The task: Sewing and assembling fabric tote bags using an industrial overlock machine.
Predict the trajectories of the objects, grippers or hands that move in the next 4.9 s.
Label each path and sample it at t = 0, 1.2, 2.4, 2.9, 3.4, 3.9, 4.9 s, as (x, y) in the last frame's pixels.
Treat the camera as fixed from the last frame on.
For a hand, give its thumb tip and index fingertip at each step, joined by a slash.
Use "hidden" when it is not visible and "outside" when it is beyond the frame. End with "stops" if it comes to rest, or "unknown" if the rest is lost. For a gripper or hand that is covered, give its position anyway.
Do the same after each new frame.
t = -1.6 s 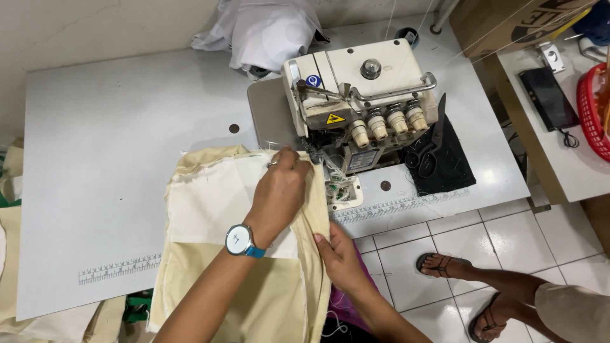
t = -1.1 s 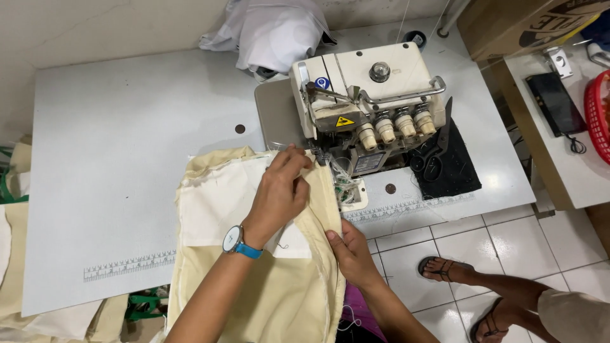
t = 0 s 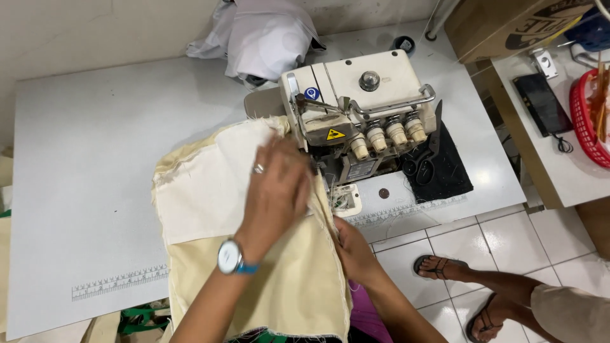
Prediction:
cream and white tote bag with green handles: (246, 232) (234, 190) (237, 168) (215, 136) (182, 160) (171, 190) (174, 197)
black scissors: (430, 151) (430, 151) (430, 151) (430, 151) hidden hidden (346, 196)
left hand: (305, 173)/(308, 165) (284, 173)/(292, 170) (303, 231)/(311, 226) (288, 188)/(301, 167) (284, 181)/(276, 148) (264, 183)/(264, 166) (273, 200)/(271, 184)
right hand: (320, 226)/(310, 222) (315, 204)/(310, 208) (315, 222)/(315, 230) (349, 203)/(344, 203) (425, 165)/(410, 157) (430, 137)/(453, 131) (314, 186)/(326, 178)

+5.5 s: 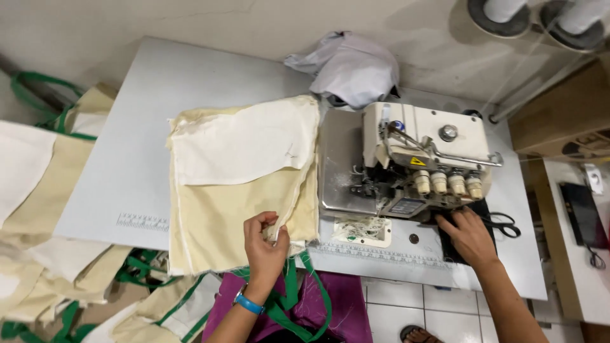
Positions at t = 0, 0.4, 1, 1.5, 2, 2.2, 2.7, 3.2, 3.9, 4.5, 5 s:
cream and white tote bag with green handles: (244, 183) (243, 189) (132, 301) (215, 247) (250, 258) (254, 255) (255, 264) (266, 261) (270, 244) (251, 223) (246, 192)
black scissors: (477, 220) (469, 234) stops
left hand: (281, 229)/(275, 216) (275, 237)/(278, 233) outside (299, 128)/(311, 116) (346, 202)/(346, 197) (349, 224)/(352, 215) (357, 220)/(351, 211) (343, 223)/(348, 206) (295, 171)/(296, 147) (172, 217)/(157, 217) (173, 180)/(152, 182)
right hand: (458, 228)/(436, 215) (383, 254)/(378, 249) (227, 259)/(222, 262) (319, 253)/(318, 248) (308, 280)/(315, 291) (311, 296)/(298, 285) (320, 291)/(307, 280) (337, 283)/(322, 266) (346, 247)/(339, 250) (343, 258)/(331, 246) (344, 248)/(332, 237)

